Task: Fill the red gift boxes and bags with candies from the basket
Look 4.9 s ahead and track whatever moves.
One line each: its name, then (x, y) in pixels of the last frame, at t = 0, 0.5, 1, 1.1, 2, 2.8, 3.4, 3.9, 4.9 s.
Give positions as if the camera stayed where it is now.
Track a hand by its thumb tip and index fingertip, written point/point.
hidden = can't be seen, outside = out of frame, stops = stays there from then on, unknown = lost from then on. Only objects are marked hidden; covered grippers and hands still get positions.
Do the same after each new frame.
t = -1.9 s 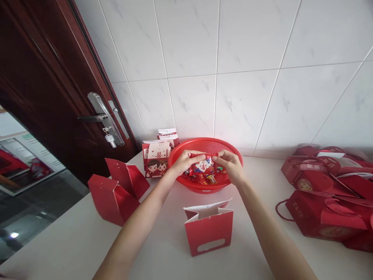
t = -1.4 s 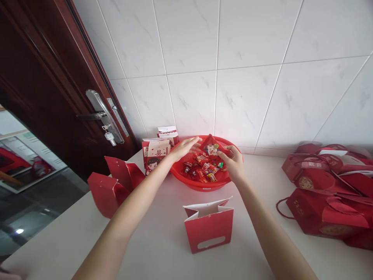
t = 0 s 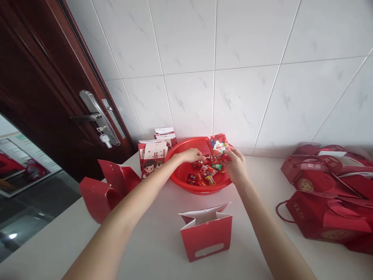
large red snack packet: (219, 145) (219, 146) (218, 146) (218, 147) (224, 144) (231, 154) (214, 193) (204, 202) (208, 217)
small dark red candy packet: hidden hidden hidden hidden (204, 153) (170, 237) (182, 221) (179, 226) (177, 221)
left hand: (206, 161)/(196, 162) (209, 172)/(201, 166) (209, 163)/(204, 162) (208, 162)/(205, 161) (215, 149)/(204, 151) (191, 223)/(192, 233) (197, 205)/(202, 197) (202, 219)/(203, 204) (190, 215)/(203, 191)
right hand: (223, 150)/(226, 149) (223, 150)/(225, 149) (222, 150)/(223, 149) (222, 150)/(223, 149) (225, 147)/(228, 148) (235, 164)/(227, 152) (218, 201)/(215, 190) (212, 210)/(218, 205) (210, 226)/(203, 228)

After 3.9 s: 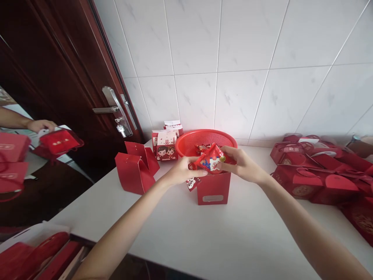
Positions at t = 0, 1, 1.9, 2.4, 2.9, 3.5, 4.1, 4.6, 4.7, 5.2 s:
large red snack packet: (211, 159) (213, 170) hidden hidden hidden hidden hidden hidden hidden hidden
small dark red candy packet: (192, 182) (190, 181) (193, 180) (192, 181) (192, 174) (214, 215) (206, 214) (220, 200) (231, 180) (214, 164)
left hand: (209, 172)/(209, 167) (200, 173)/(209, 161) (206, 171)/(213, 161) (205, 171)/(215, 160) (205, 157)/(207, 159) (221, 149)/(221, 154) (217, 162)/(227, 147) (209, 168)/(213, 169) (209, 170)/(215, 168) (207, 174)/(216, 160)
right hand: (216, 163)/(220, 162) (215, 174)/(210, 177) (202, 190)/(210, 183) (199, 200)/(200, 186) (219, 176)/(209, 179) (226, 183)/(221, 177) (215, 217)/(209, 220) (225, 204)/(214, 199) (235, 184)/(228, 181) (222, 166)/(217, 167)

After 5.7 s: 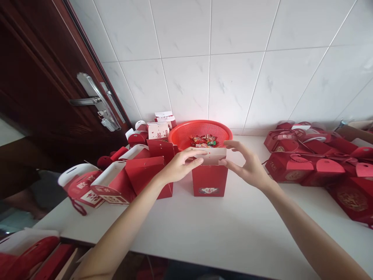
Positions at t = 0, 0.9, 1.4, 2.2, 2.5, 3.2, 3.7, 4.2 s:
red gift bag with window: (210, 177) (218, 157) (220, 146) (224, 149) (223, 148) (212, 138) (206, 143) (218, 151)
left hand: (203, 160)/(210, 154) (210, 137)/(204, 123) (213, 124)/(211, 120) (216, 134)/(217, 131) (218, 126)/(217, 128) (199, 113)/(197, 119) (209, 115)/(206, 122) (223, 128)/(221, 133)
right hand: (221, 161)/(222, 144) (227, 135)/(219, 136) (229, 124)/(224, 127) (229, 125)/(227, 128) (229, 123)/(228, 127) (223, 130)/(212, 130) (212, 169)/(200, 147) (232, 192)/(216, 170)

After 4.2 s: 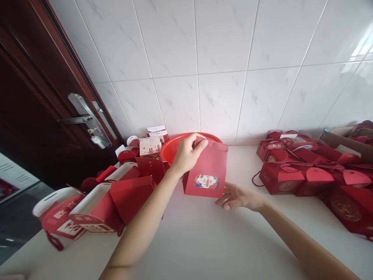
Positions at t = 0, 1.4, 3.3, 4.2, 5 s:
red gift bag with window: (207, 169) (231, 185) hidden hidden hidden
red gift bag with window: (132, 199) (132, 199) (132, 199) (155, 210) (203, 203)
left hand: (212, 144)/(210, 148) (223, 169)/(219, 160) outside (140, 192)/(142, 203) (188, 181)/(196, 188)
right hand: (225, 210)/(209, 185) (242, 172)/(240, 176) (328, 164)/(326, 159) (220, 198)/(217, 201) (210, 202)/(211, 192)

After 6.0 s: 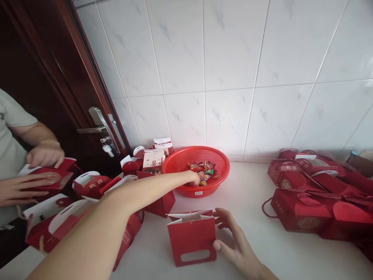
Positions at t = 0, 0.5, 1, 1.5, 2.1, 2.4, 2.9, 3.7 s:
small dark wrapped candy: hidden hidden hidden hidden (208, 159) (195, 158) (204, 161) (210, 162)
left hand: (207, 188)/(207, 176) (206, 175)/(213, 170) (206, 164)/(209, 161) unknown
right hand: (215, 240)/(214, 211) (214, 243)/(213, 213) (227, 225)/(216, 210) (226, 222)/(218, 210) (205, 166)/(211, 158) (206, 165)/(208, 161) (209, 160)/(210, 162) (210, 160)/(213, 160)

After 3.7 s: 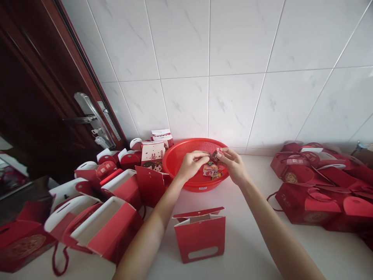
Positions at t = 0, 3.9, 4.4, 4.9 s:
red plastic basket: (198, 164) (209, 162) stops
small dark wrapped candy: (216, 156) (232, 159) (229, 156) (228, 158)
left hand: (208, 159)/(211, 157) (218, 167)/(222, 168) (220, 152)/(215, 156) (216, 149)/(215, 152)
right hand: (216, 154)/(218, 154) (233, 153)/(235, 153) (232, 152)/(234, 153) (229, 151)/(230, 152)

